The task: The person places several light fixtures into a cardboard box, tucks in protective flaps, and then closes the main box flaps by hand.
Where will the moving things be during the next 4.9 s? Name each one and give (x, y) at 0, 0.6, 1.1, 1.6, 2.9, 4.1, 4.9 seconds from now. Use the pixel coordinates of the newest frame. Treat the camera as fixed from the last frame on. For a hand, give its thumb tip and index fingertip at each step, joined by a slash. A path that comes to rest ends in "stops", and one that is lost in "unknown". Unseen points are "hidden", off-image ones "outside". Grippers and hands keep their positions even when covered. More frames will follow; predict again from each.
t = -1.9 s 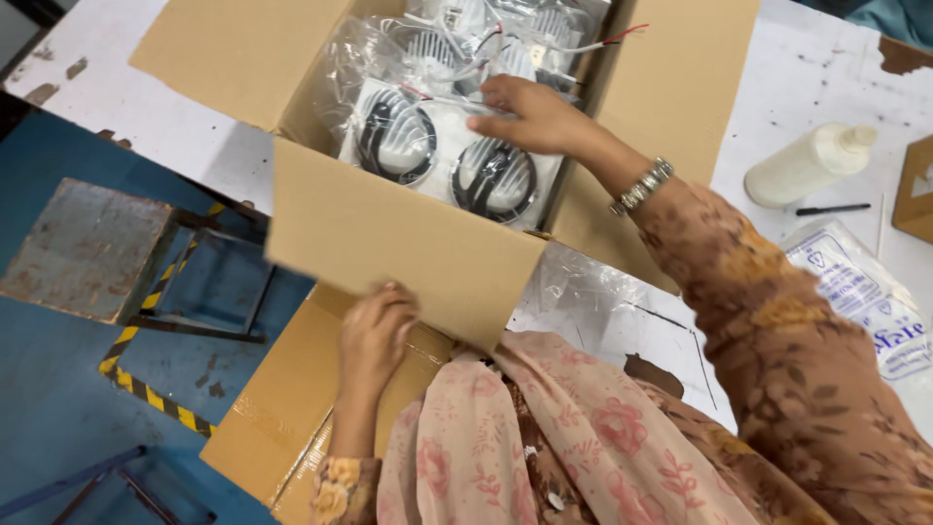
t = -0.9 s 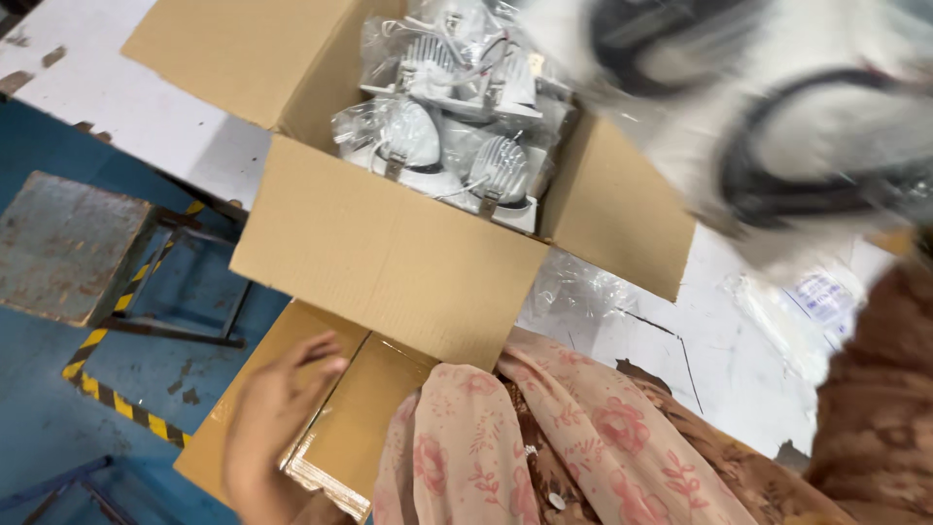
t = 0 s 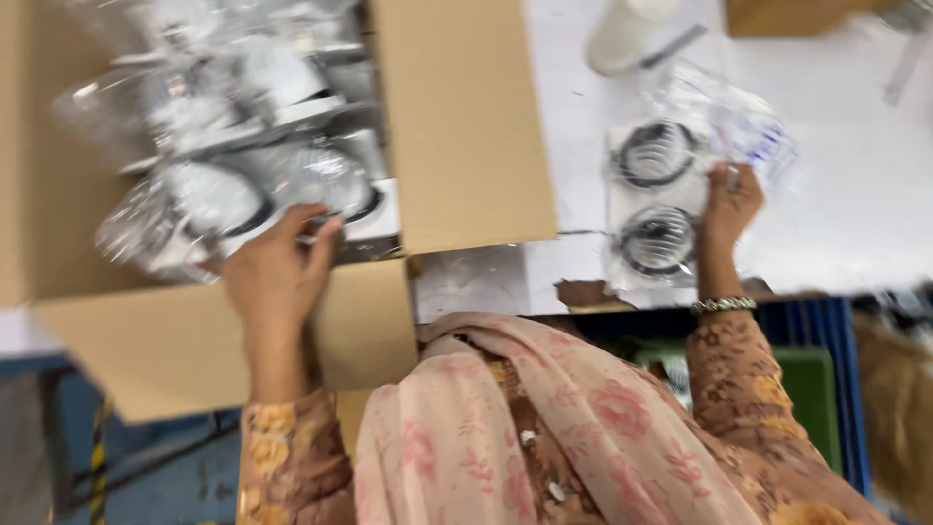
large cardboard box: (233, 146) (202, 168) (254, 139) (276, 122) (251, 70) stops
bagged white twin light fixture: (241, 29) (241, 29) (241, 29) (241, 29) (241, 29) outside (253, 2)
left hand: (338, 219)/(323, 210) (326, 236)/(310, 229) (330, 207)/(309, 207) (341, 210)/(319, 217) (189, 4)/outside (230, 37)/(236, 33) (221, 48)/(239, 38)
right hand: (721, 160)/(714, 180) (698, 163)/(742, 141) (544, 154)/(542, 125) (415, 214)/(403, 192) outside outside outside

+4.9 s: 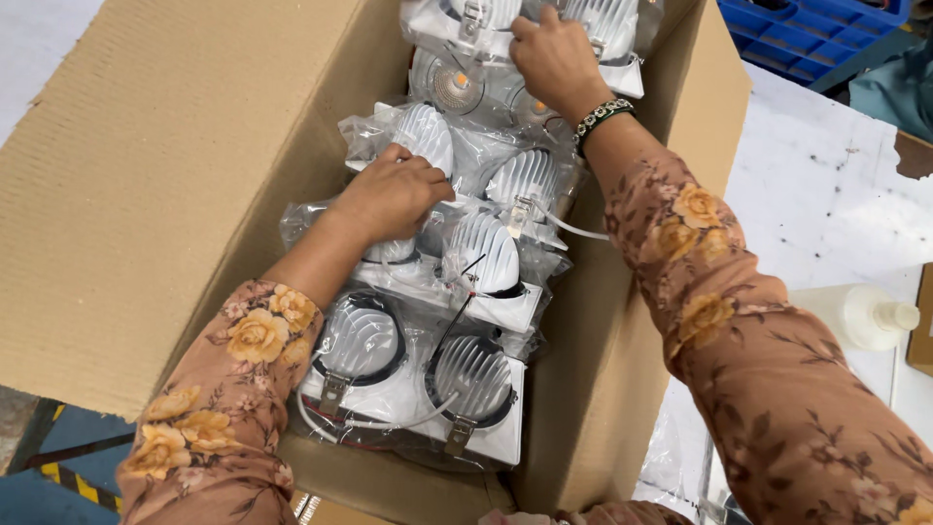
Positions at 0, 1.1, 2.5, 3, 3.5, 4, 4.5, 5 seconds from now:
bagged white twin light fixture: (532, 26) (544, 40) (566, 6) (559, 7) (568, 7) stops
bagged white twin light fixture: (469, 172) (467, 174) (460, 150) (470, 139) (481, 97) (474, 99) (475, 104) (488, 80)
left hand: (420, 207)/(441, 202) (438, 204)/(442, 200) (450, 195)/(440, 196) (459, 176)/(461, 171) (454, 124)/(452, 127) (449, 131)/(454, 131) (449, 138)/(463, 132) (468, 103)/(489, 101)
right hand: (534, 62)/(529, 60) (542, 64)/(535, 62) (552, 41)/(546, 37) (546, 45)/(543, 39) (552, 30)/(561, 27) (548, 33)/(556, 25) (540, 32)/(559, 22) (559, 27)/(552, 21)

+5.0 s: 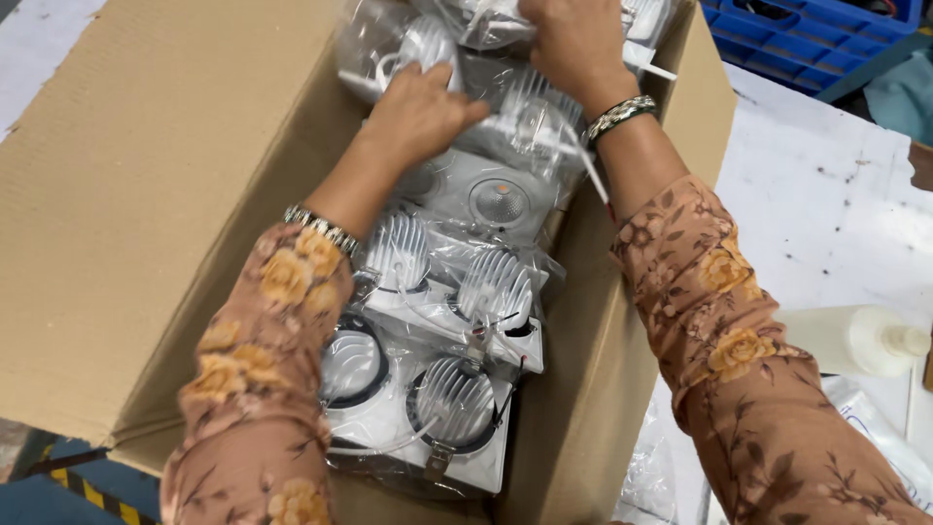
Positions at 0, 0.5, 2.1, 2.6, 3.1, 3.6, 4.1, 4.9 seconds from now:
bagged white twin light fixture: (554, 17) (524, 20) (524, 28) (530, 14) (526, 95) (526, 95) hidden hidden
bagged white twin light fixture: (474, 95) (476, 103) (498, 116) stops
bagged white twin light fixture: (445, 280) (445, 280) (445, 280) (445, 280) (445, 280) (442, 281) (449, 271) (450, 250)
left hand: (453, 120)/(475, 117) (481, 104)/(487, 111) (470, 34)/outside (463, 33)/outside (334, 263)/(370, 213) (363, 323)/(372, 286) (379, 323)/(384, 269) (497, 427)/(503, 381)
right hand: (547, 39)/(539, 33) (525, 54)/(521, 50) unknown

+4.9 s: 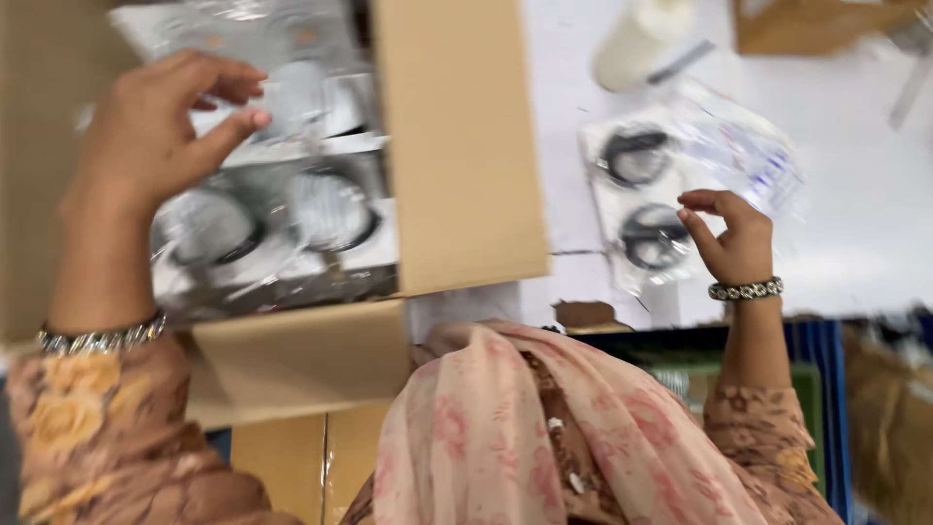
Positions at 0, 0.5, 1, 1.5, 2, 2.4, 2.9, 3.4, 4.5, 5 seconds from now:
bagged twin light fixture with black brackets: (644, 197) (644, 197) (644, 197) (644, 197) (644, 197) (645, 185) (639, 207) (640, 132) (225, 17) (216, 14)
left hand: (265, 118)/(253, 81) (532, 206)/(547, 181) (580, 319)/(584, 291) (588, 303)/(586, 281) (634, 308)/(636, 293) (674, 330)/(678, 311) (585, 331)/(581, 301) (573, 210)/(570, 181) (223, 44)/(231, 43) (210, 30)/(237, 50)
right hand: (678, 210)/(683, 195) (715, 266)/(729, 250) (669, 195)/(710, 152) (673, 179)/(680, 152) (757, 244)/(752, 243) (696, 179)/(692, 189) (668, 177)/(662, 182) (673, 23)/(662, 27) (396, 95)/(389, 84) (391, 88)/(385, 80)

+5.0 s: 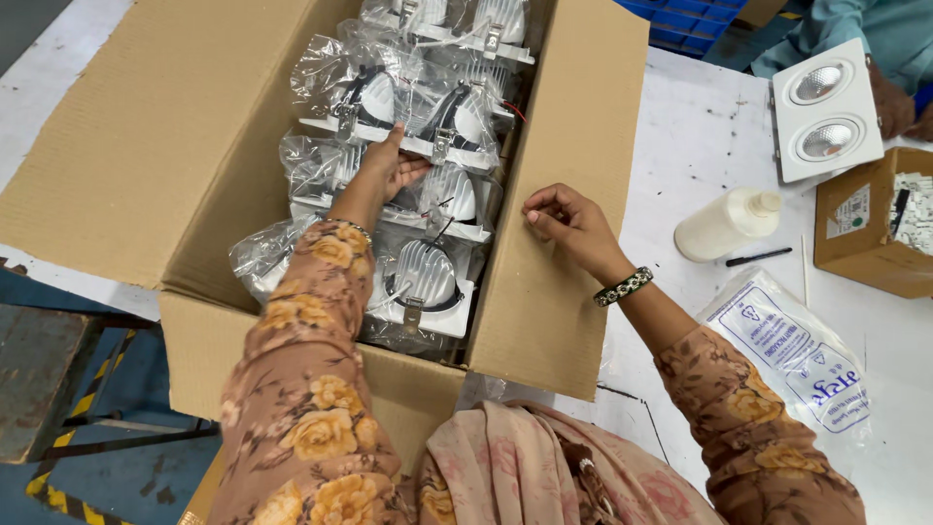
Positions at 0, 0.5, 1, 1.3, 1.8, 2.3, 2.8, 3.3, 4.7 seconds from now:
large cardboard box: (394, 190) (394, 190) (394, 190) (394, 190) (394, 190) (402, 232) (394, 223) (396, 216) (391, 214)
bagged twin light fixture with black brackets: (408, 120) (414, 123) (419, 126) (430, 136) stops
left hand: (399, 128)/(408, 145) (397, 78)/(371, 44) (373, 88)/(354, 95) (283, 135)/(271, 107) (256, 455)/(275, 426) (316, 389)/(304, 372) (330, 365)/(326, 351) (330, 364)/(328, 350) (336, 358)/(334, 341)
right hand: (534, 217)/(530, 209) (444, 177)/(480, 108) (460, 183)/(496, 163) (644, 206)/(646, 188) (691, 279)/(686, 278) (441, 395)/(444, 351) (437, 391)/(436, 359) (436, 388)/(438, 361) (437, 383)/(440, 359)

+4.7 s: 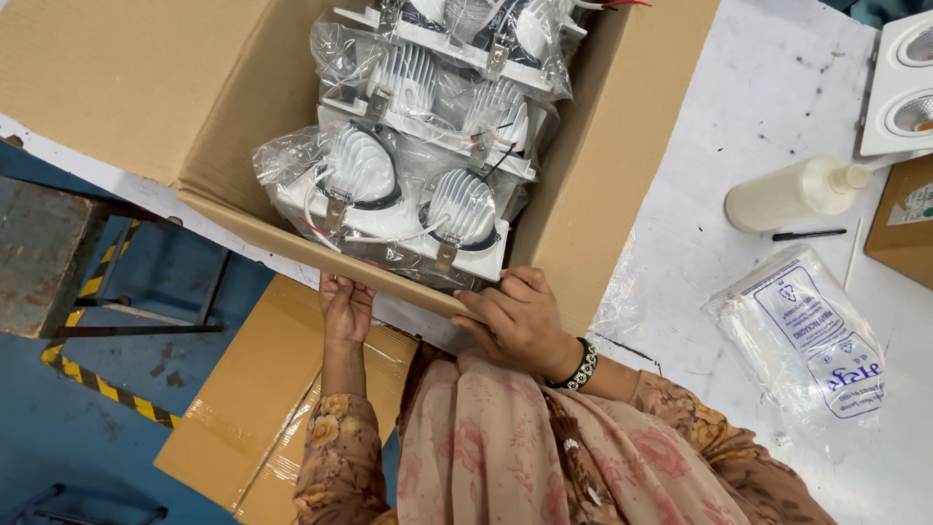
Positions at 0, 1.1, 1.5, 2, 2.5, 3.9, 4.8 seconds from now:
large cardboard box: (415, 124) (420, 132) (405, 132) (421, 129) (429, 102) (430, 106) (436, 109)
left hand: (344, 274)/(342, 256) (263, 343)/(228, 314) (180, 357)/(172, 310) (322, 290)/(299, 215) (437, 214)/(418, 168) (442, 219)/(422, 171) (440, 200)/(422, 161)
right hand: (454, 318)/(460, 295) (505, 365)/(497, 290) (510, 164)/(504, 143) (510, 165)/(509, 156) (629, 94)/(629, 61) unknown

